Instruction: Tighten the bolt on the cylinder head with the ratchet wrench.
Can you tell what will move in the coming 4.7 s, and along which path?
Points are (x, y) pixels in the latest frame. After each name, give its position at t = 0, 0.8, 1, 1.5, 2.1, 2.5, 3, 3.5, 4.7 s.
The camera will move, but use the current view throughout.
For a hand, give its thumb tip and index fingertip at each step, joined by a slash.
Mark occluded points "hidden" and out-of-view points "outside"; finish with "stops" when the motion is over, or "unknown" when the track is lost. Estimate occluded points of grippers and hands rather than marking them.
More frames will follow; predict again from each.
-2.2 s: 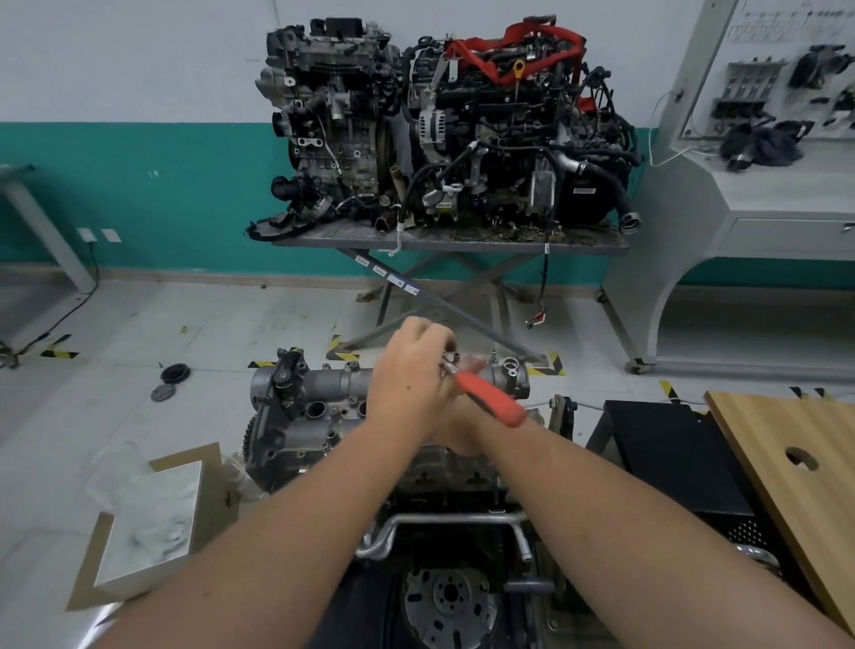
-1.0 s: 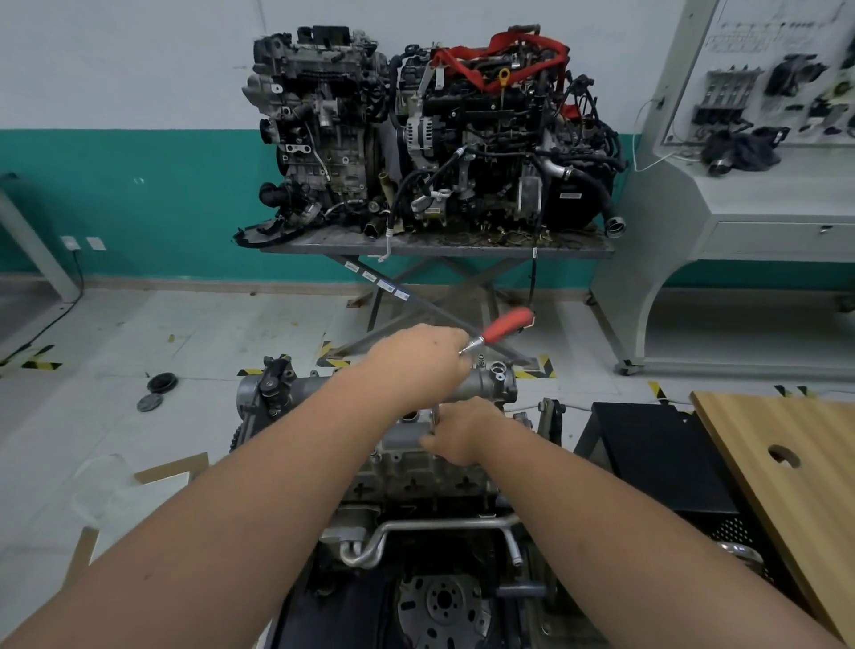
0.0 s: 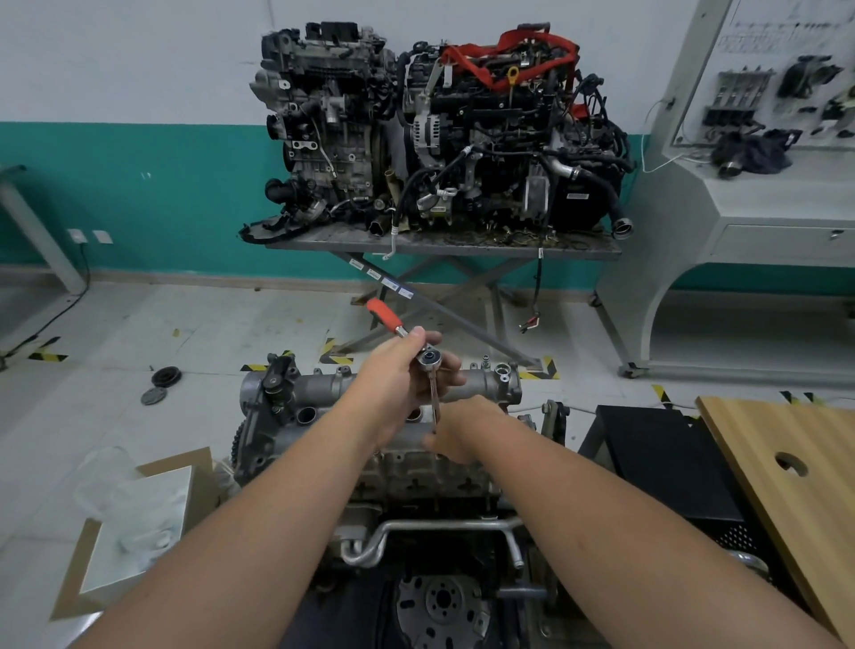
red-handled ratchet wrench with extension: (405, 335) (411, 389) (399, 334) (429, 328) (395, 386) (399, 337) (450, 326) (384, 374) (438, 381)
left hand: (419, 331)/(440, 343) (429, 339)/(452, 335) (405, 325)/(430, 340) (437, 336)/(451, 349) (407, 327)/(448, 345) (419, 325)/(441, 342) (446, 344)/(448, 361) (410, 322)/(451, 344) (460, 328)/(455, 344)
right hand: (428, 435)/(446, 438) (438, 434)/(436, 436) (428, 432)/(438, 430) (428, 434)/(441, 433) (440, 434)/(439, 443) (428, 429)/(442, 428) (427, 434)/(438, 433) (427, 442)/(435, 432) (427, 418)/(428, 421)

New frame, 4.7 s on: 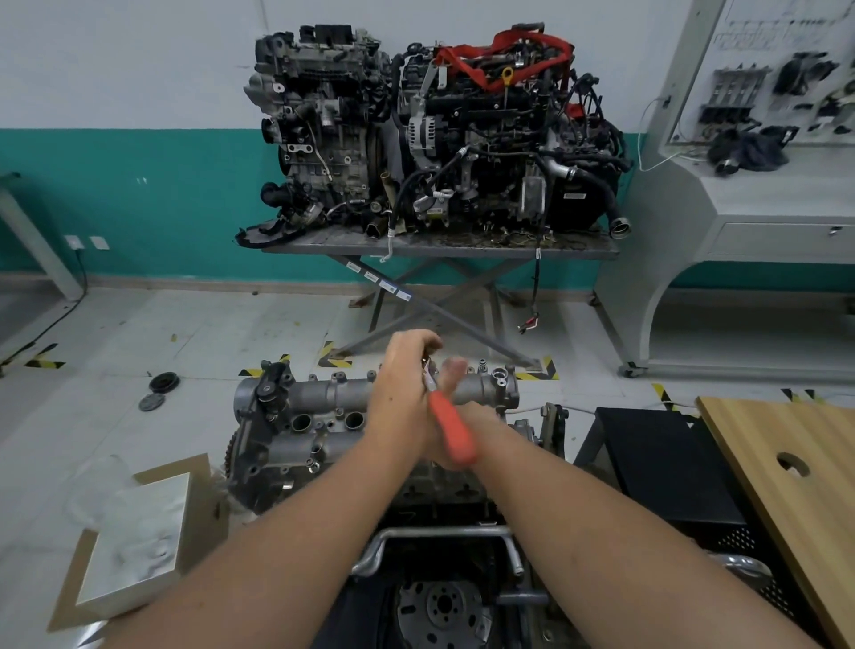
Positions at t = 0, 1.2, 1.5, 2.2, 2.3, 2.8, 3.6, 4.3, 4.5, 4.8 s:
red-handled ratchet wrench with extension: (433, 388) (462, 338) (458, 381) (401, 335) (414, 331) (467, 393) (422, 333) (469, 353) (455, 387) (381, 346)
left hand: (453, 334)/(449, 350) (452, 342)/(435, 356) (485, 378)/(442, 357) (426, 336)/(436, 348) (440, 348)/(443, 360) (482, 377)/(444, 379) (438, 334)/(449, 357) (441, 355)/(438, 371) (476, 361)/(456, 355) (403, 329)/(429, 335)
right hand: (422, 425)/(424, 428) (421, 441)/(438, 430) (488, 455)/(492, 437) (419, 440)/(436, 433) (419, 441)/(433, 429) (425, 430)/(431, 408) (418, 446)/(441, 441) (423, 439)/(439, 428) (425, 426)/(419, 408) (427, 440)/(438, 438)

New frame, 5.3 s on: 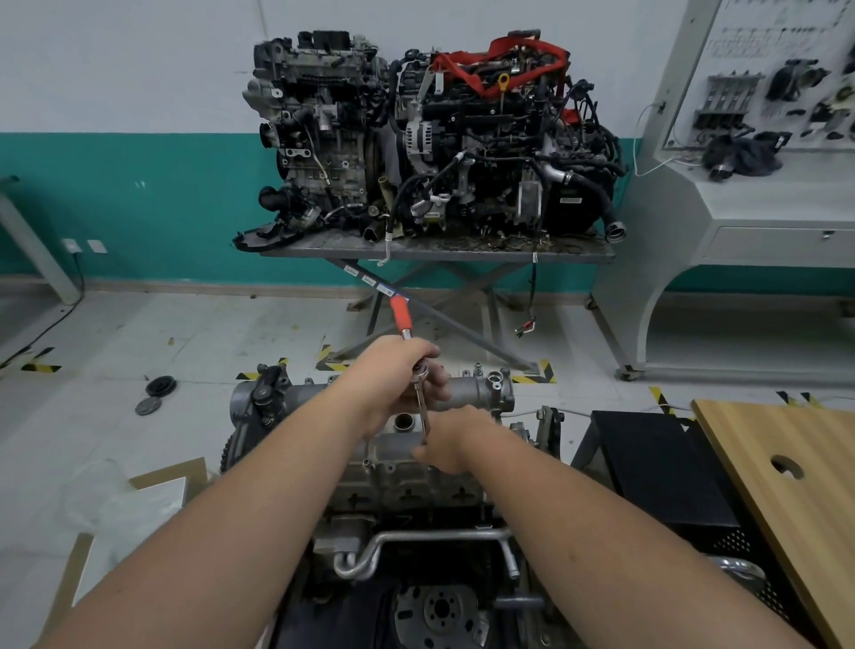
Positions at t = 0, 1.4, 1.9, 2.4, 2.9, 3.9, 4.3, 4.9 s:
red-handled ratchet wrench with extension: (407, 336) (402, 340) (467, 379) (380, 346) (418, 331) (422, 336) (398, 310) (328, 332)
left hand: (433, 347)/(438, 358) (428, 352)/(435, 360) (475, 381)/(430, 377) (394, 329)/(429, 342) (435, 337)/(434, 356) (435, 332)/(434, 363) (414, 315)/(416, 334) (333, 351)/(346, 343)
right hand: (415, 446)/(430, 436) (414, 446)/(433, 435) (415, 443)/(432, 427) (421, 445)/(434, 441) (416, 443)/(438, 439) (423, 457)/(430, 458) (388, 441)/(393, 442) (349, 446)/(366, 449)

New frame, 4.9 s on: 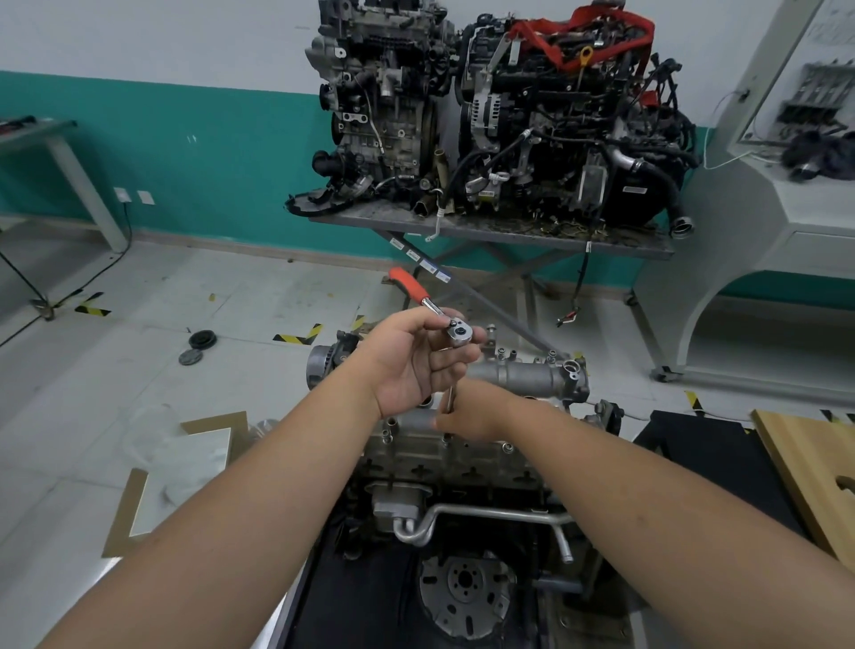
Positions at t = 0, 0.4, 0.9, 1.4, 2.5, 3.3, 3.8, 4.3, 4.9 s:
red-handled ratchet wrench with extension: (432, 306) (439, 309) (492, 323) (451, 370) (524, 341) (420, 326) (495, 327) (438, 367) (520, 339)
left hand: (450, 327)/(461, 320) (461, 329)/(471, 326) (486, 338)/(480, 357) (492, 339)/(497, 338) (449, 435)/(438, 437) (450, 438)/(443, 441) (450, 436)/(447, 437) (445, 435)/(446, 413) (446, 438)/(447, 435)
right hand: (434, 420)/(451, 425) (434, 425)/(446, 429) (435, 425)/(456, 438) (462, 432)/(453, 437) (492, 305)/(459, 321) (422, 324)/(437, 358) (446, 312)/(458, 318) (431, 337)/(422, 323) (462, 312)/(467, 316)

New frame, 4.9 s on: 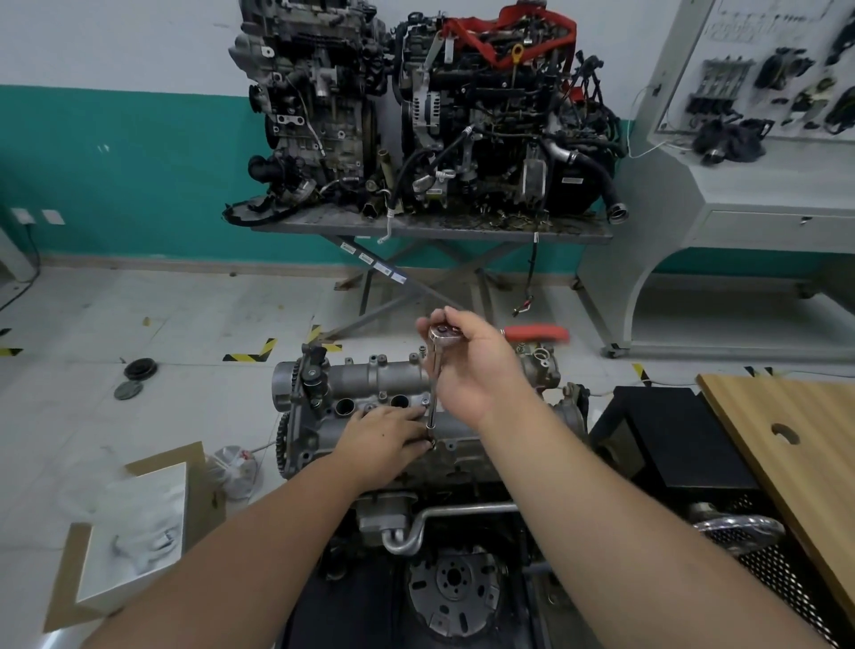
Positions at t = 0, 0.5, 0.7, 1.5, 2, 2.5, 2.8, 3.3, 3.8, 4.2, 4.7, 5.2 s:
red-handled ratchet wrench with extension: (498, 333) (428, 356) (409, 359) (403, 315) (410, 369) (406, 350) (402, 324) (488, 336) (399, 349) (389, 341) (465, 344) (389, 346)
right hand: (437, 312)/(443, 316) (443, 348)/(419, 324) (418, 353)/(402, 324) (411, 330)/(410, 344) (415, 349)/(394, 331) (410, 348)/(402, 312) (409, 320)/(428, 350) (438, 308)/(427, 317) (397, 351)/(411, 320) (393, 332)/(403, 333) (411, 316)/(414, 330) (390, 349)/(404, 315)

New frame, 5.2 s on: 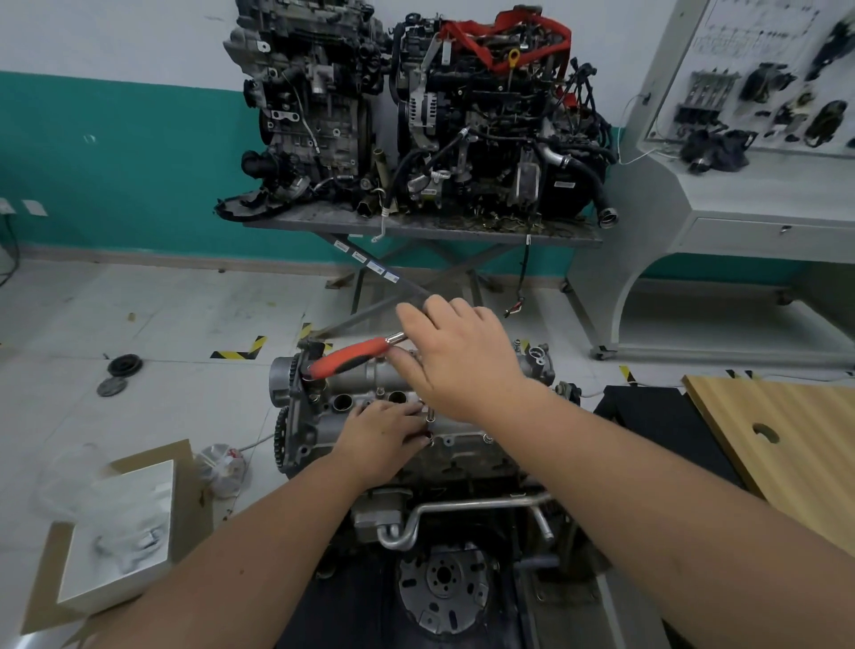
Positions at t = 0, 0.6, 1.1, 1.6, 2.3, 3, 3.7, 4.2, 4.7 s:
red-handled ratchet wrench with extension: (393, 341) (413, 312) (455, 366) (398, 346) (417, 316) (395, 377) (395, 319) (470, 323) (423, 353)
left hand: (427, 435)/(425, 429) (427, 436)/(433, 427) (428, 435)/(431, 426) (426, 436)/(425, 429) (427, 436)/(433, 428) (418, 434)/(420, 401) (426, 436)/(428, 430) (428, 437)/(423, 438) (427, 438)/(427, 431)
right hand: (394, 343)/(407, 311) (415, 319)/(409, 339) (426, 334)/(414, 308) (405, 342)/(400, 304) (413, 332)/(414, 344) (407, 353)/(382, 335) (403, 313)/(421, 335) (419, 319)/(431, 325) (432, 341)/(424, 317)

